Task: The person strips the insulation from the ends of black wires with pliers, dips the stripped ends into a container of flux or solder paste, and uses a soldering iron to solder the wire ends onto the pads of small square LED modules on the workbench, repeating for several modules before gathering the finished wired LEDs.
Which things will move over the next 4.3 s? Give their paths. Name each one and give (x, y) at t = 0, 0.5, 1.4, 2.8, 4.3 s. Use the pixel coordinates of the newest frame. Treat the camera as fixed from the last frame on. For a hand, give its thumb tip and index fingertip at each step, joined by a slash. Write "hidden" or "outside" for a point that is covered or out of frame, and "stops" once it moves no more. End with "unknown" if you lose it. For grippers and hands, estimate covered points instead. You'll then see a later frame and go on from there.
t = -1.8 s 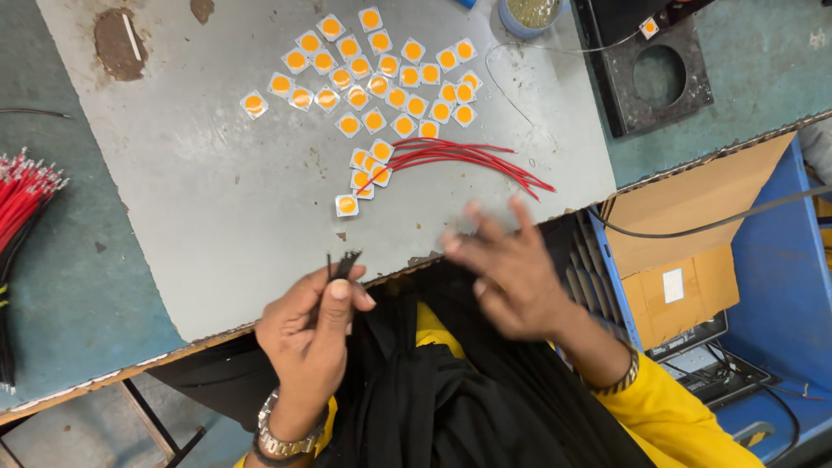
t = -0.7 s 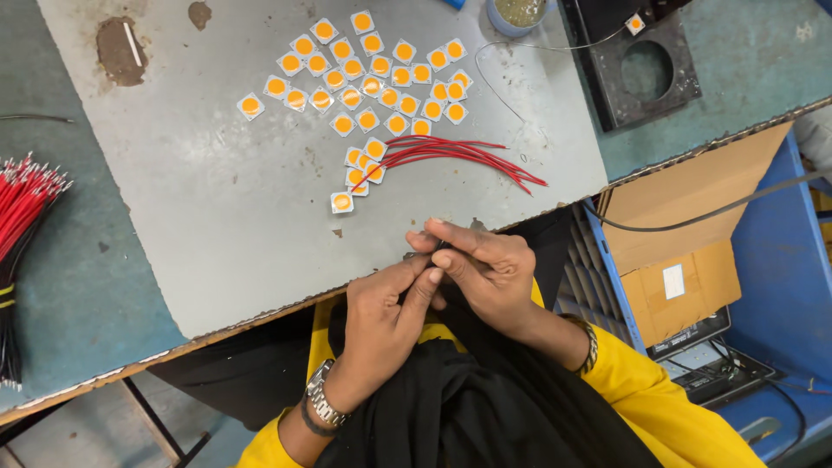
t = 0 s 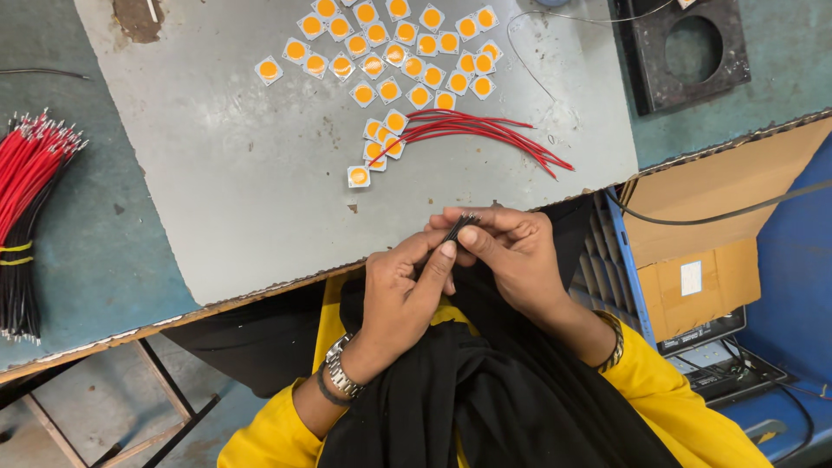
bunch of short black wires: (451, 238) (451, 237) (467, 265) (453, 258) (498, 188)
left hand: (448, 246)/(463, 238) (447, 249)/(453, 245) (454, 276)/(447, 261) (454, 269)/(464, 261) (485, 202)/(483, 184)
right hand: (463, 232)/(451, 208) (464, 232)/(452, 229) (463, 270)/(453, 251) unknown

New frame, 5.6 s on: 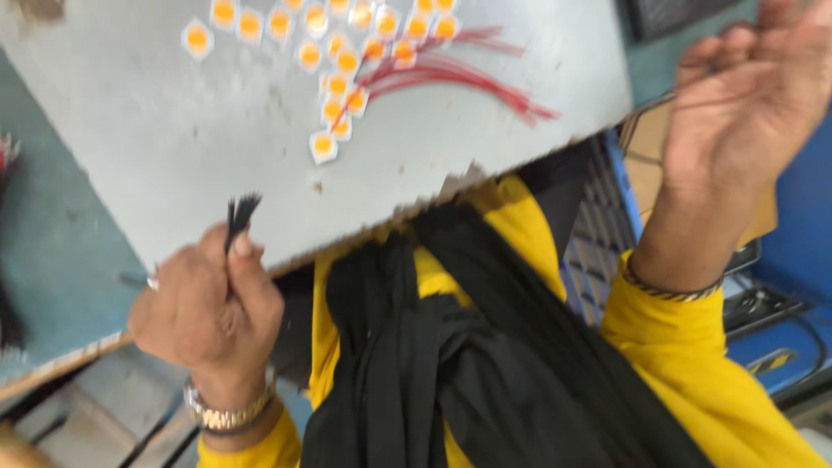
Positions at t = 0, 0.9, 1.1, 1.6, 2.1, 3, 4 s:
bunch of short black wires: (234, 234) (276, 253) (277, 252) (283, 250) (282, 249) (284, 247) (220, 200)
blue-handled soldering iron: hidden hidden outside (750, 133) (747, 128) (751, 118) (443, 18)
left hand: (243, 232)/(240, 227) (320, 223)/(315, 216) (326, 218)/(320, 214) (331, 225)/(327, 211) (336, 221)/(327, 208) (337, 219)/(329, 204) (266, 168)/(259, 163)
right hand: (795, 28)/(767, 12) outside outside (751, 113)/(750, 115) (745, 108)/(754, 106) (746, 99)/(755, 96) (428, 75)/(424, 34)

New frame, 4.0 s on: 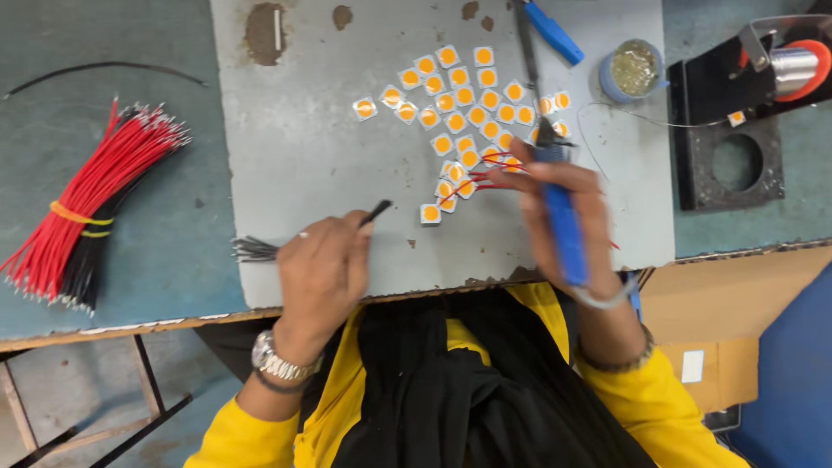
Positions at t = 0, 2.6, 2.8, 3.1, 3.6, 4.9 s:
bunch of short black wires: (318, 238) (380, 197) (406, 226) (464, 307) (463, 303) (475, 289)
blue-handled soldering iron: (551, 162) hidden (676, 212) (650, 246) (603, 260) (613, 254)
small blue cup of flux: (632, 72) hidden hidden (552, 276) (528, 292) (539, 281)
left hand: (365, 224)/(362, 218) (397, 198)/(399, 201) (415, 227)/(415, 239) (474, 303)/(464, 302) (476, 308)/(458, 313) (486, 288)/(470, 297)

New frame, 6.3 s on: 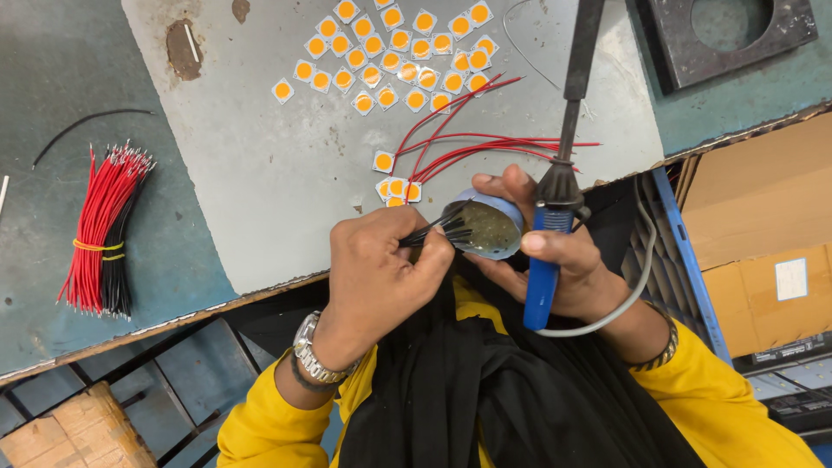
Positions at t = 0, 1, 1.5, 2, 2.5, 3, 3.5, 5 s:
blue-handled soldering iron: (558, 189) (593, 167) (594, 168) (578, 188) (570, 200) (598, 178) (595, 182) (597, 172)
small blue cup of flux: (485, 226) (504, 210) (503, 211) (494, 223) (489, 230) (505, 213) stops
right hand: (474, 260)/(520, 237) (485, 243)/(555, 214) (485, 246)/(552, 216) (480, 260)/(534, 235) (479, 268)/(529, 252) (487, 248)/(554, 225) (484, 254)/(551, 230) (486, 251)/(559, 222)

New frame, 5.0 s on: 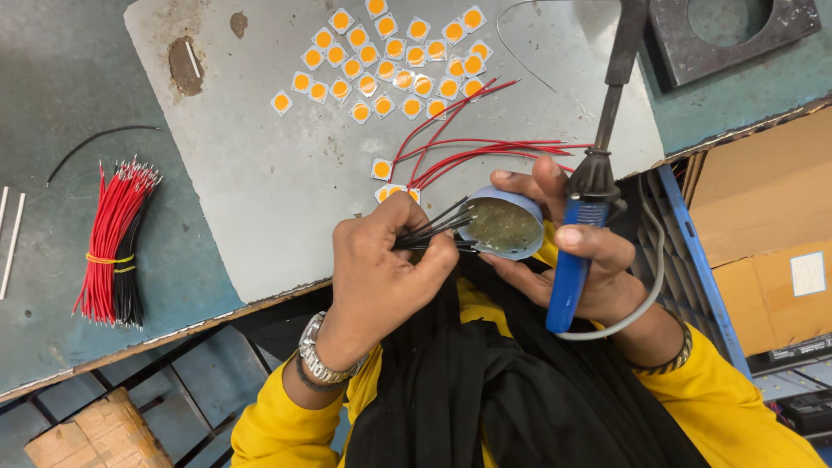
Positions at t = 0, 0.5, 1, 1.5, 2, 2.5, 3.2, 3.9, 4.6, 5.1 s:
blue-handled soldering iron: (591, 179) (586, 182) (595, 174) (591, 176) (592, 175) (602, 167) (600, 172) (593, 172) (607, 169) (606, 167)

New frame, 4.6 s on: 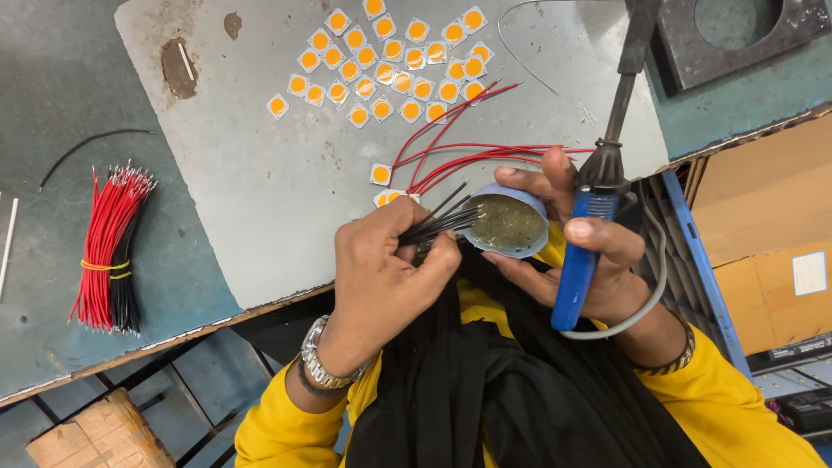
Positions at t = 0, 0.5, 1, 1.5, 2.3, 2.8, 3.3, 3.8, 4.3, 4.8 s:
bunch of short black wires: (424, 229) (427, 230) (433, 229) (425, 244) (411, 249) (389, 249) (369, 253) (389, 255) (377, 253) (368, 249)
blue-handled soldering iron: (602, 170) (601, 169) (606, 168) (602, 184) (565, 193) (567, 176) (568, 156) (544, 194) (547, 181) (550, 149)
small blue cup of flux: (506, 221) (505, 221) (507, 221) (504, 236) (471, 246) (468, 244) (464, 238) (449, 251) (452, 243) (459, 244)
left hand: (446, 233)/(423, 237) (448, 234)/(424, 241) (452, 233)/(426, 238) (446, 247)/(419, 253) (425, 255)/(407, 256) (404, 256)/(394, 251) (386, 261)/(376, 259) (401, 258)/(383, 262) (392, 258)/(382, 260) (388, 258)/(386, 255)
right hand: (489, 255)/(557, 225) (487, 255)/(556, 224) (488, 256)/(560, 229) (486, 267)/(555, 242) (462, 274)/(516, 251) (462, 273)/(528, 239) (460, 270)/(532, 223) (443, 275)/(492, 254) (448, 269)/(500, 242) (458, 283)/(530, 211)

